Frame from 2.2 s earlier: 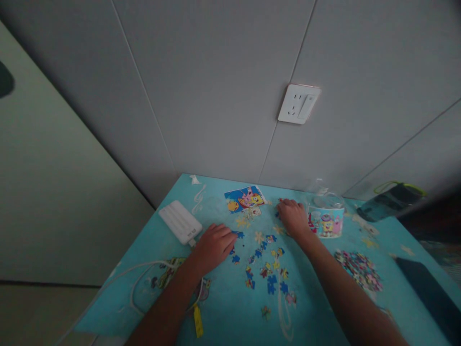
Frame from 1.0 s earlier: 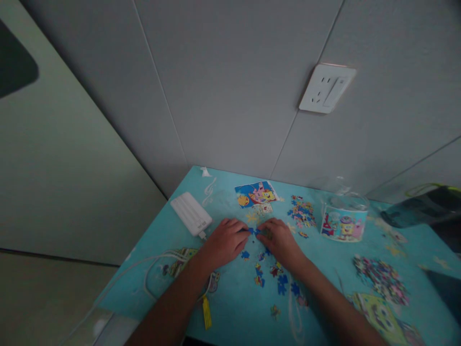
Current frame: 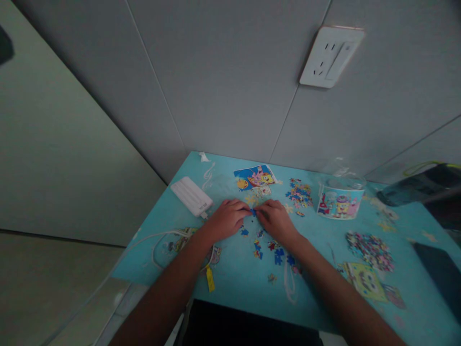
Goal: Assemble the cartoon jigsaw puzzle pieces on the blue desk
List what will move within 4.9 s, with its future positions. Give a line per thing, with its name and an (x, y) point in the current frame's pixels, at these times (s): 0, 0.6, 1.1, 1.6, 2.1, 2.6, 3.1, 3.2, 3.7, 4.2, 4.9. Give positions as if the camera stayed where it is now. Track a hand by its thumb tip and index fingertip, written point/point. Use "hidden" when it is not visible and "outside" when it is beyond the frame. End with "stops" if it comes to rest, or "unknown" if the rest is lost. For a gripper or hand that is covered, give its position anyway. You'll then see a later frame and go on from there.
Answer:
blue jigsaw piece: (269, 226) (269, 226) (269, 226) (269, 226) (269, 226) (269, 226) (269, 226) (270, 226) (270, 227) (264, 214) (257, 212)
left hand: (244, 219)/(254, 216) (238, 210)/(247, 209) (237, 210)/(245, 210) (239, 213)/(247, 212) (241, 217)/(254, 213) (241, 220)/(255, 216) (242, 221)/(255, 217) (242, 220)/(255, 217) stops
right hand: (258, 213)/(254, 211) (251, 216)/(250, 215) (244, 228)/(246, 224) (281, 214)/(280, 217) (293, 215)/(291, 217) (289, 218)/(287, 219) (272, 232)/(268, 225) (269, 234)/(266, 225) (269, 230)/(269, 229) (267, 215)/(261, 213) (265, 211)/(260, 209)

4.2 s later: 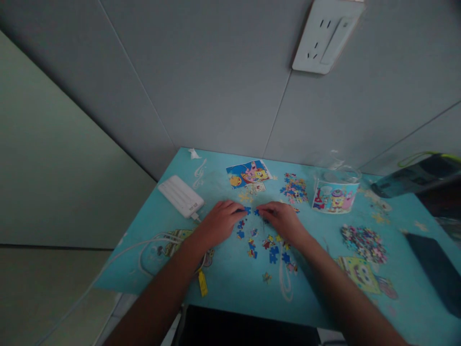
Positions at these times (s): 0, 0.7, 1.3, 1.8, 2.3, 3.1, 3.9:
blue jigsaw piece: (267, 220) (267, 220) (267, 220) (267, 219) (267, 221) (253, 210) (258, 211)
right hand: (261, 213)/(255, 210) (259, 208)/(254, 206) (265, 204)/(262, 202) (271, 219)/(267, 215) (267, 222)/(265, 216) (256, 212)/(254, 208) (293, 210)/(286, 206)

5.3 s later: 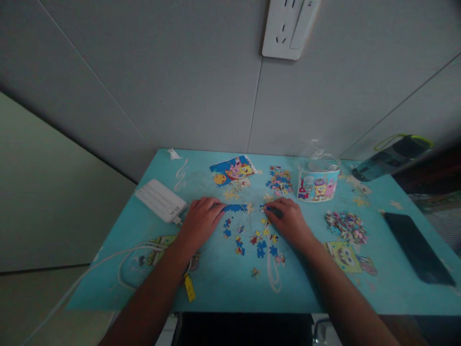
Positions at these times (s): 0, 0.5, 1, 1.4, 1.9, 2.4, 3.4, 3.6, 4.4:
left hand: (223, 213)/(226, 206) (223, 212)/(228, 208) (225, 216)/(234, 209) (225, 217)/(234, 211) (226, 217)/(234, 212) (225, 217)/(234, 211) (222, 216)/(234, 211) (220, 216)/(234, 211) (227, 219)/(240, 211)
right hand: (267, 211)/(265, 207) (266, 211)/(264, 204) (265, 212)/(261, 209) (246, 225)/(241, 223) (228, 228)/(227, 223) (232, 227)/(226, 223) (279, 207)/(275, 206) (276, 208)/(272, 207) (278, 216)/(262, 208)

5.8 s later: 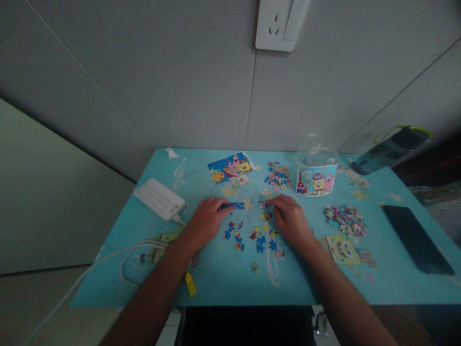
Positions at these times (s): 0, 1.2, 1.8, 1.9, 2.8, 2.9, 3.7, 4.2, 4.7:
left hand: (220, 215)/(237, 207) (223, 216)/(238, 207) (223, 216)/(237, 207) (223, 216)/(237, 207) (221, 216)/(236, 207) (220, 215)/(236, 207) (217, 215)/(234, 208) (228, 224)/(232, 216) (232, 231)/(236, 225)
right hand: (277, 208)/(264, 204) (269, 214)/(258, 207) (268, 214)/(259, 208) (268, 214)/(259, 208) (281, 205)/(272, 200) (280, 205)/(271, 200) (275, 208)/(265, 204) stops

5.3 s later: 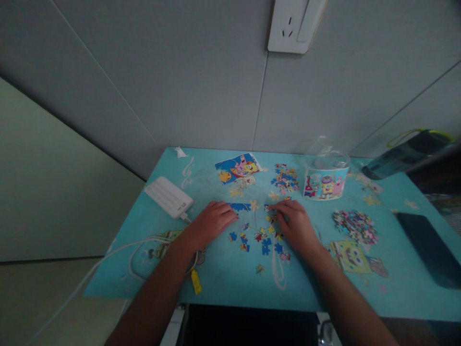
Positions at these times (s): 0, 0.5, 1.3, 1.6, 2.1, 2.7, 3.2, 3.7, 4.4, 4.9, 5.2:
blue patterned jigsaw piece: hidden hidden hidden hidden hidden (244, 227) (245, 226) (287, 235) stops
left hand: (236, 221)/(237, 219) (235, 219)/(235, 218) (235, 219)/(233, 220) (236, 219)/(232, 221) (237, 223)/(236, 223) (243, 233)/(241, 227) (243, 232)/(242, 226) (215, 203)/(220, 196) (218, 203)/(222, 196) (218, 203)/(223, 196) (212, 202)/(216, 195)
right hand: (279, 212)/(268, 208) (279, 213)/(268, 209) (279, 212)/(269, 208) (286, 207)/(276, 204) (271, 216)/(262, 213) (251, 229)/(245, 225) (252, 229)/(246, 223) (294, 238)/(289, 231) stops

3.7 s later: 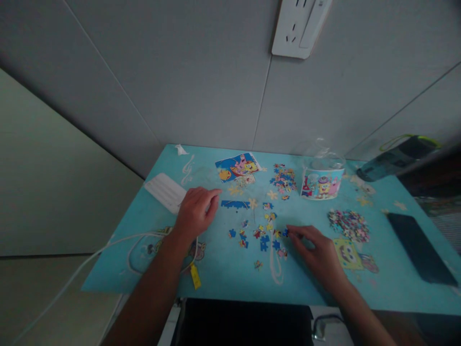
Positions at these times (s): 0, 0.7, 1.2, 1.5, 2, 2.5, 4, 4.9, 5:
left hand: (216, 200)/(221, 194) (218, 200)/(223, 193) (219, 200)/(223, 194) (213, 199)/(218, 192) (216, 200)/(221, 194) (218, 202)/(224, 195) (185, 197)/(187, 187) (153, 214)/(173, 198) (153, 213)/(175, 199)

